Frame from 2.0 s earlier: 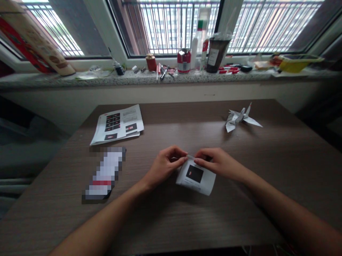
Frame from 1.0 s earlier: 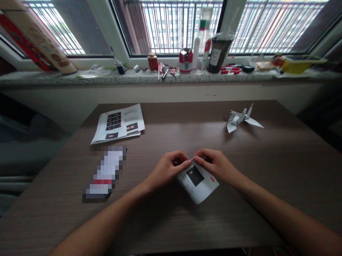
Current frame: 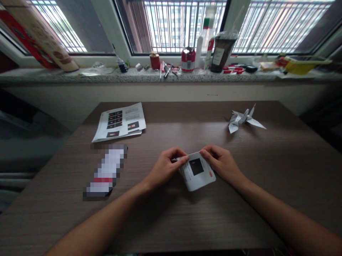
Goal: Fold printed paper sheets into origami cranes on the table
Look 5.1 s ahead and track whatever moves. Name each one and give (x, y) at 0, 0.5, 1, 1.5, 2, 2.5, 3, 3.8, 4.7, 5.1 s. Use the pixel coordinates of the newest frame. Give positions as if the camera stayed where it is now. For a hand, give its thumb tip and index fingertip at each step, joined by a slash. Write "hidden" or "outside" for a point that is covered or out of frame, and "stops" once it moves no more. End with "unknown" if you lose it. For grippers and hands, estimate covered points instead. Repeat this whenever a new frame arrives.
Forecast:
printed white paper sheet: (197, 171) (201, 167) (201, 166) (200, 165) (188, 170) (192, 181) (192, 176) (194, 174) (200, 160) (199, 162)
left hand: (189, 157)/(187, 161) (187, 154)/(190, 153) (187, 153)/(189, 154) (185, 150)/(188, 152) (182, 149)/(182, 152) (189, 156)/(189, 161) (188, 154)/(187, 161) (187, 156)/(187, 163) stops
right hand: (201, 152)/(201, 157) (205, 148)/(205, 153) (206, 147)/(207, 153) (205, 148)/(207, 154) (199, 155)/(199, 160) (196, 161)/(197, 167) (197, 159)/(198, 164) (200, 156)/(200, 161) (207, 147)/(206, 151) (206, 148)/(205, 154)

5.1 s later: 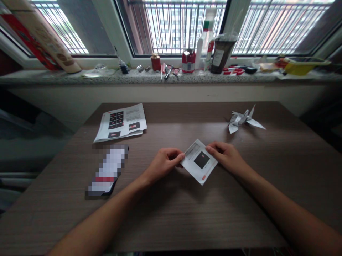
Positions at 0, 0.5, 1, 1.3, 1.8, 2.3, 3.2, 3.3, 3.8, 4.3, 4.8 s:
printed white paper sheet: (199, 162) (193, 169) (198, 171) (194, 168) (192, 165) (190, 165) (191, 163) (192, 163) (192, 162) (190, 161) (193, 157)
left hand: (186, 156)/(186, 162) (186, 154)/(185, 158) (188, 156)/(187, 160) (184, 154)/(184, 158) (186, 161)/(189, 154) (190, 175)/(190, 154) (187, 173)/(191, 156) (186, 173)/(190, 156) (184, 172)/(190, 157) (185, 180)/(192, 159) (183, 160)/(189, 160)
right hand: (206, 148)/(205, 154) (201, 154)/(199, 158) (201, 153)/(200, 159) (201, 154)/(197, 147) (198, 163)/(190, 152) (192, 168)/(187, 149) (196, 163)/(192, 145) (198, 163)/(193, 145) (208, 175)/(197, 161) (207, 169)/(201, 168) (207, 164)/(203, 162)

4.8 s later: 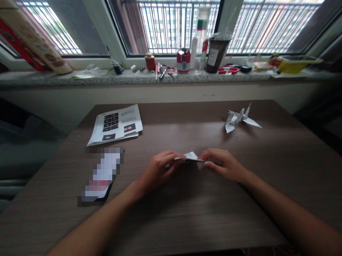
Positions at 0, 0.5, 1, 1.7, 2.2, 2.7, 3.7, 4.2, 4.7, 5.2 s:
printed white paper sheet: (190, 158) (188, 165) (189, 166) (182, 162) (183, 161) (185, 161) (185, 159) (186, 160) (191, 158) (193, 160)
left hand: (180, 162)/(186, 161) (182, 158)/(181, 151) (180, 156)/(182, 153) (175, 153)/(175, 151) (182, 165)/(183, 149) (183, 169)/(182, 150) (185, 171)/(179, 147) (181, 162)/(180, 151) (178, 176)/(185, 159) (173, 164)/(178, 152)
right hand: (204, 165)/(200, 163) (201, 157)/(203, 163) (199, 157)/(204, 164) (194, 167)/(188, 155) (193, 172)/(183, 160) (192, 167)/(188, 147) (196, 160)/(193, 152) (199, 160)/(200, 158) (209, 163)/(208, 163) (214, 163)/(200, 160)

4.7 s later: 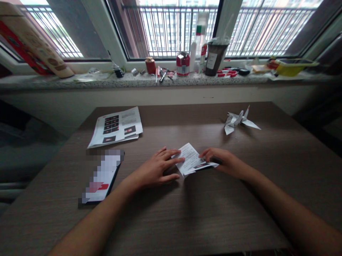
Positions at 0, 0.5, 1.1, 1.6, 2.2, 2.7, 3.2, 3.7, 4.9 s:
printed white paper sheet: (191, 160) (193, 162) (189, 156) (186, 155) (185, 155) (185, 153) (185, 156) (185, 157) (190, 162)
left hand: (178, 178)/(185, 161) (173, 166)/(178, 154) (179, 171)/(186, 159) (182, 170)/(184, 154) (180, 167)/(183, 154) (180, 170)/(184, 156) (177, 166)/(184, 160) (179, 172)/(184, 158) (188, 182)/(192, 158)
right hand: (208, 165)/(208, 165) (214, 164)/(200, 162) (207, 175)/(196, 163) (201, 176)/(190, 165) (199, 173)/(190, 162) (198, 179)/(190, 160) (200, 170)/(192, 159) (199, 169)/(193, 159) (200, 163)/(194, 150)

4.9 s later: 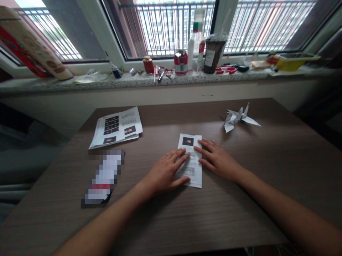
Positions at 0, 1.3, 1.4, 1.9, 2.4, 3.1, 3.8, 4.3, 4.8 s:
printed white paper sheet: (190, 160) (186, 157) (186, 157) (186, 157) (180, 155) (181, 152) (182, 151) (184, 148) (186, 147)
left hand: (189, 180)/(191, 156) (191, 174)/(191, 153) (190, 172)/(191, 153) (184, 163)/(189, 146) (173, 155)/(173, 146) (169, 162)/(176, 152) (175, 170)/(177, 151) (164, 161)/(178, 154) (167, 161)/(174, 158)
right hand: (200, 161)/(193, 149) (203, 163)/(197, 160) (203, 163)/(197, 160) (202, 167)/(194, 160) (203, 167)/(194, 157) (206, 165)/(199, 151) (211, 163)/(202, 159) (212, 150)/(206, 149) (211, 155)/(205, 149)

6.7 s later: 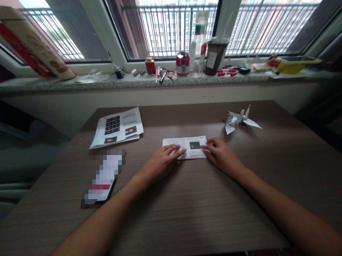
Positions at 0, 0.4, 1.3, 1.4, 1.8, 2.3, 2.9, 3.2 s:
left hand: (176, 159)/(186, 151) (185, 170)/(192, 158) (189, 168)/(195, 154) (189, 169)/(195, 155) unknown
right hand: (206, 152)/(201, 148) (201, 155)/(197, 147) (195, 160)/(192, 142) (196, 160)/(193, 142) (200, 158)/(198, 140) (203, 164)/(198, 144) (206, 165)/(199, 152) (208, 165)/(202, 160)

